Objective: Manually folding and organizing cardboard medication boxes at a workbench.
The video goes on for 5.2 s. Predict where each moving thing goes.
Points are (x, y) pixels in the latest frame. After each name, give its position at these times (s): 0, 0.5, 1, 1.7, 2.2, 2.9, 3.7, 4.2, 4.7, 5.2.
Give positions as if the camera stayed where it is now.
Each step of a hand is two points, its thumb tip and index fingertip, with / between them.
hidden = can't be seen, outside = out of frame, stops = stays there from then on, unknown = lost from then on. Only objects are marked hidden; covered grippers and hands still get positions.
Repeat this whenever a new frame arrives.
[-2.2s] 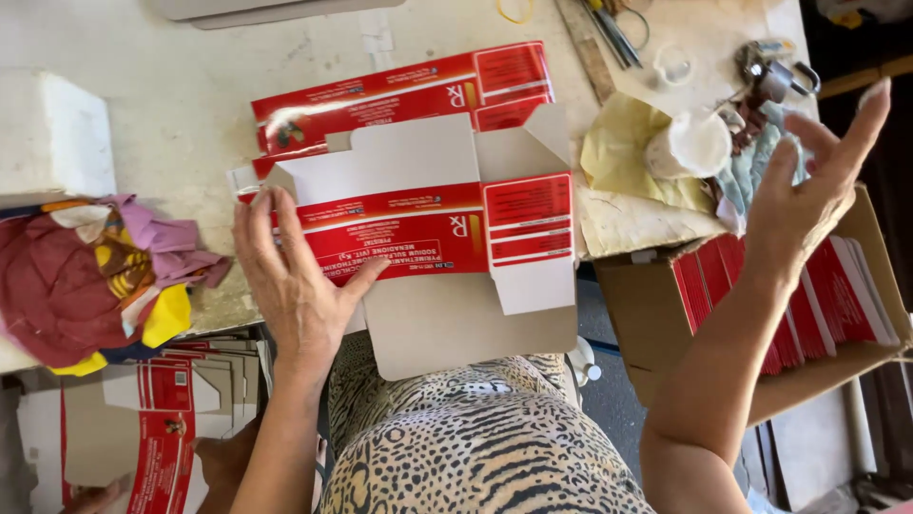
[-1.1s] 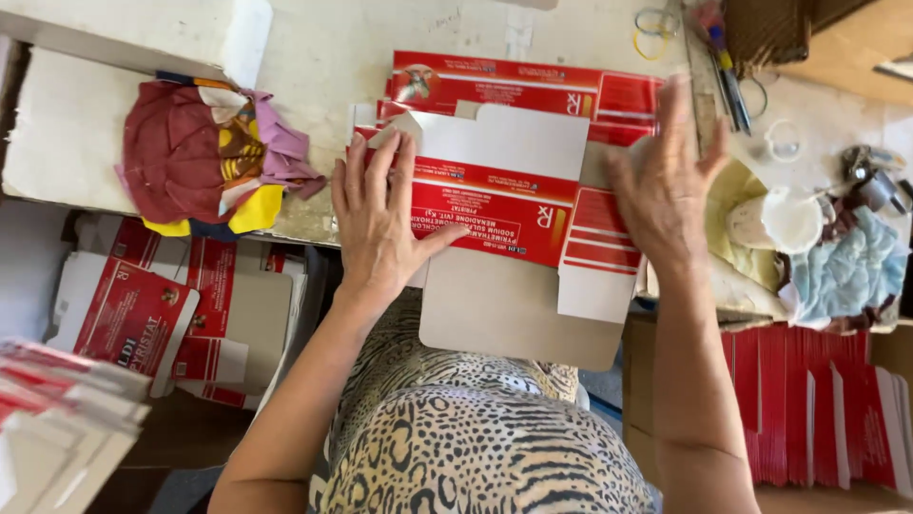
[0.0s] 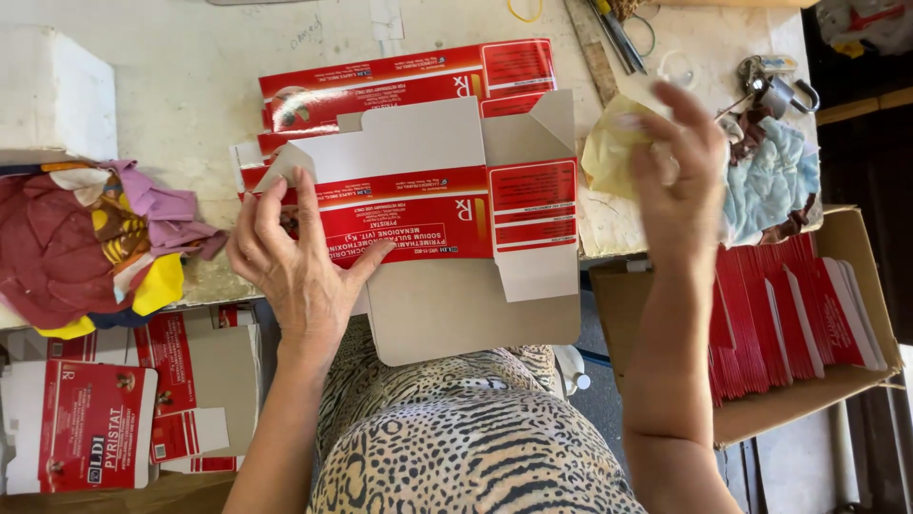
red and white medication carton: (425, 224) (423, 227) (425, 224) (425, 226) (430, 248) (428, 260) (416, 276) (396, 252) (412, 251) (400, 239)
left hand: (393, 245)/(302, 176) (393, 247)/(297, 180) (391, 248)/(306, 212) (379, 254)/(302, 222) (376, 207)/(396, 128) (451, 273)/(421, 275) (394, 232)/(382, 236) (384, 224)/(347, 221) (411, 258)/(376, 203) (400, 248)/(365, 191)
right hand: (645, 145)/(632, 122) (602, 123)/(563, 123) (405, 143)/(373, 124) (356, 190)/(297, 172) (532, 179)/(614, 121) (471, 213)/(439, 61) (558, 140)/(569, 73) (471, 154)/(471, 80) (525, 226)/(605, 131) (477, 205)/(464, 154)

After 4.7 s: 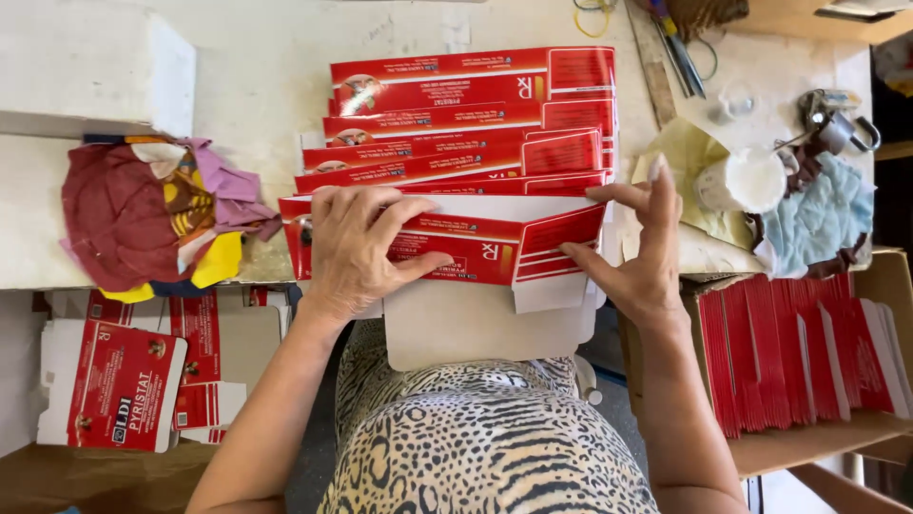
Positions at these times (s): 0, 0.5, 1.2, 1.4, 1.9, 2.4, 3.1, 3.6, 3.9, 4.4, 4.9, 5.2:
red and white medication carton: (456, 257) (447, 245) (463, 212) (465, 216) (455, 225) (468, 214) (452, 217) stops
red and white medication carton: hidden hidden hidden hidden hidden hidden outside outside outside (443, 138) (467, 142) (491, 158)
left hand: (453, 263)/(427, 207) (445, 253)/(418, 194) (472, 240)/(458, 163) (475, 241)/(461, 171) (473, 223)/(455, 136) (471, 221)/(454, 138) (470, 219)/(450, 132) (467, 221)/(447, 132) (455, 218)/(429, 134) (340, 249)/(285, 195) (351, 219)/(307, 163) (387, 195)/(354, 135)
right hand: (568, 243)/(666, 160) (526, 218)/(525, 169) (633, 162)/(726, 135) (584, 188)/(642, 166) (537, 121)/(618, 66) (196, 245)/(99, 219) outside outside outside (474, 149)/(505, 69) (603, 117)/(672, 32) (641, 107)/(720, 40)

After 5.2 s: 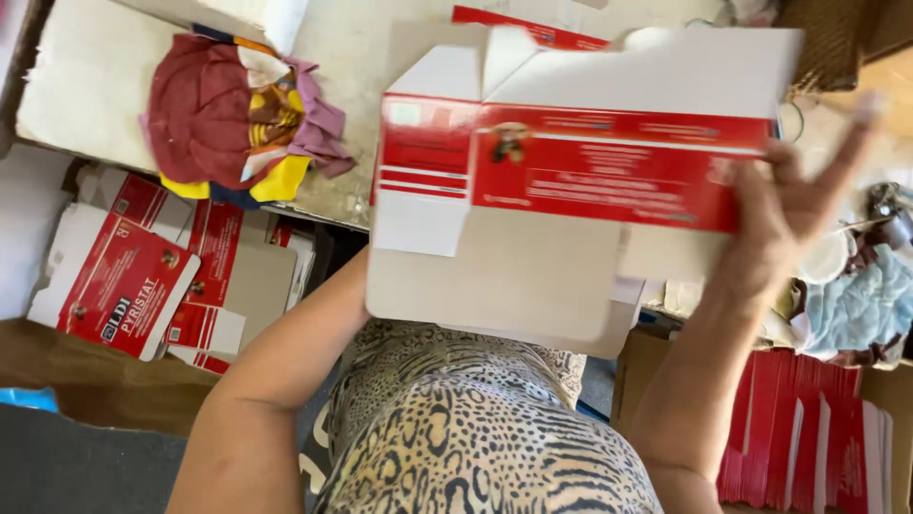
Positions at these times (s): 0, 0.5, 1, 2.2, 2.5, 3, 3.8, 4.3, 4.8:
red and white medication carton: (571, 174) (650, 267) (539, 238) (585, 241) (582, 239) (573, 230) (522, 238) (502, 292) (494, 301)
left hand: (481, 178)/(475, 114) (495, 176)/(490, 103) (401, 137)/(431, 119) (519, 244)/(470, 143) (514, 245)/(464, 145) (504, 237)/(456, 144) (507, 223)/(534, 173) (585, 186)/(598, 149) (587, 305)/(549, 293)
right hand: (747, 166)/(838, 126) (805, 308)/(826, 282) (636, 219)/(766, 175) (855, 299)/(840, 263) (744, 223)/(737, 202) (730, 218)/(730, 210) (639, 217)/(731, 170) (623, 269)/(703, 183) (567, 221)/(582, 96)

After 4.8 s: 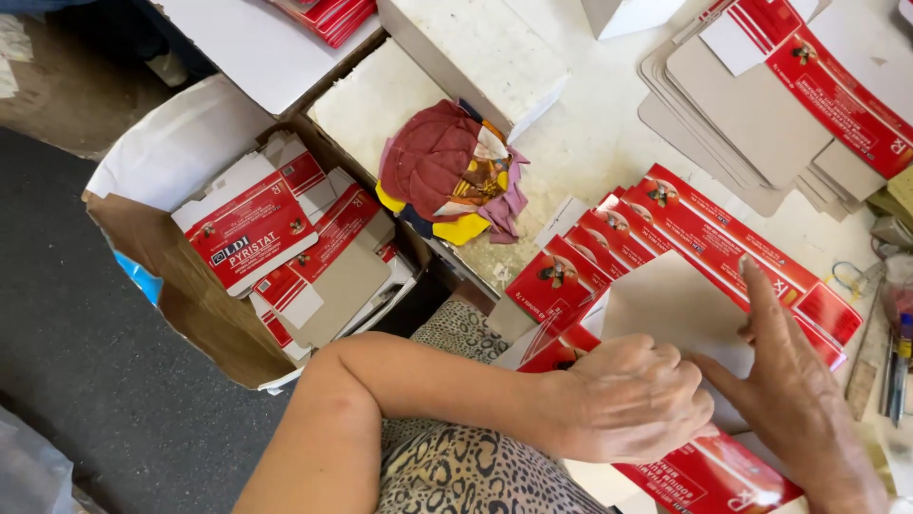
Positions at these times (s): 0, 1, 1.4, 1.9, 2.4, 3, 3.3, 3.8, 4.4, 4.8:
red and white medication carton: (671, 393) (655, 343) (671, 335) (574, 251) stops
red and white medication carton: (813, 89) (813, 89) (813, 89) (854, 63) (803, 247) (728, 349) (768, 394) (700, 379) (682, 351) (687, 364)
left hand: (703, 442)/(663, 412) (658, 306)/(641, 285) (686, 347)/(732, 274) (678, 350)/(720, 275) (670, 341)/(699, 280) (643, 270)/(655, 240) (677, 247)/(694, 201) (647, 270)/(664, 253) (620, 268)/(656, 203) (630, 357)/(643, 258)
right hand: (695, 357)/(762, 262) (774, 357)/(837, 335) (785, 263)/(861, 221) (741, 61)/outside (765, 240)/(734, 161) (911, 416)/outside (899, 466)/outside (826, 439)/outside (738, 381)/(883, 400) (807, 427)/outside

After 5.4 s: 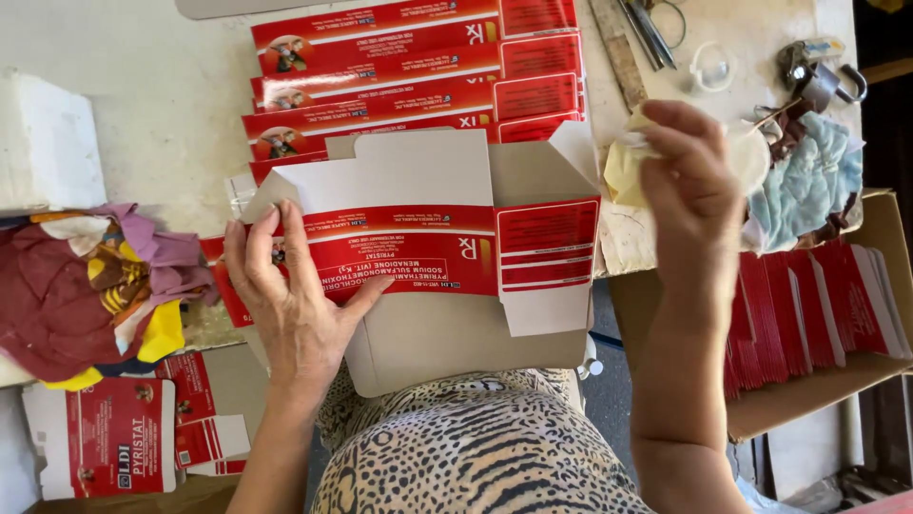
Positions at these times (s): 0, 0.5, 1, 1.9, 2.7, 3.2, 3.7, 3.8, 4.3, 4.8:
red and white medication carton: (435, 257) (426, 257) (408, 262) (376, 301) (434, 318) (412, 271) hidden hidden hidden hidden
stack of folded red cartons: (417, 79) (417, 79) (417, 79) (417, 79) (417, 79) (402, 94) (423, 239) (425, 259) (436, 183) (471, 132)
left hand: (394, 281)/(290, 210) (386, 280)/(283, 226) (374, 283)/(281, 262) (406, 311)/(364, 295) (456, 312)/(433, 295) (396, 283)/(361, 162) (390, 304)/(336, 143) (387, 324)/(348, 179) (374, 271)/(307, 172) (395, 163)/(333, 162)
right hand: (653, 161)/(639, 140) (612, 158)/(598, 168) (356, 224)/(272, 202) (472, 295)/(439, 148) (544, 185)/(526, 50) (430, 89)/outside (389, 221)/(369, 101) (424, 306)/(374, 138) (476, 251)/(410, 0) (337, 60)/outside

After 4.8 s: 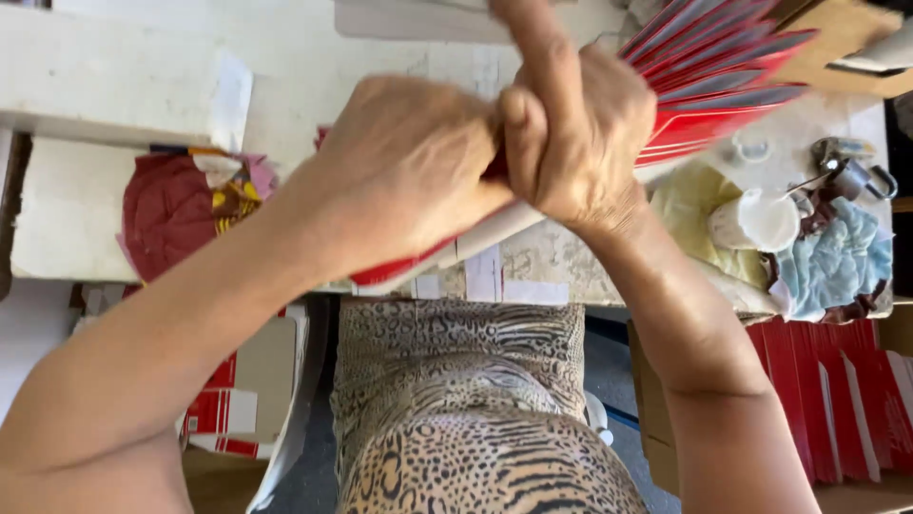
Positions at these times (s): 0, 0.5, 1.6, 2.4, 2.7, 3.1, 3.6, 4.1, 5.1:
stack of folded red cartons: (571, 157) (541, 140) (497, 129) (517, 209) (490, 211) (457, 127) (474, 127) (483, 143) (472, 105)
maroon, pink and yellow cloth bundle: (183, 203) (183, 203) (183, 203) (183, 203) (183, 203) (183, 203) (183, 203) (149, 211) (228, 141)
left hand: (518, 163)/(466, 154) (478, 191)/(448, 140) (395, 228)/outside (440, 294)/(404, 237) (382, 298)/(356, 238) (358, 214)/(257, 71) (188, 238)/(168, 69) (171, 186)/(131, 149) (266, 140)/(253, 119)
right hand: (516, 73)/outside (569, 180)/outside (644, 208)/outside (595, 183)/(568, 71) (646, 171)/(629, 40) (610, 203)/outside (620, 185)/outside (622, 195)/outside (602, 167)/outside

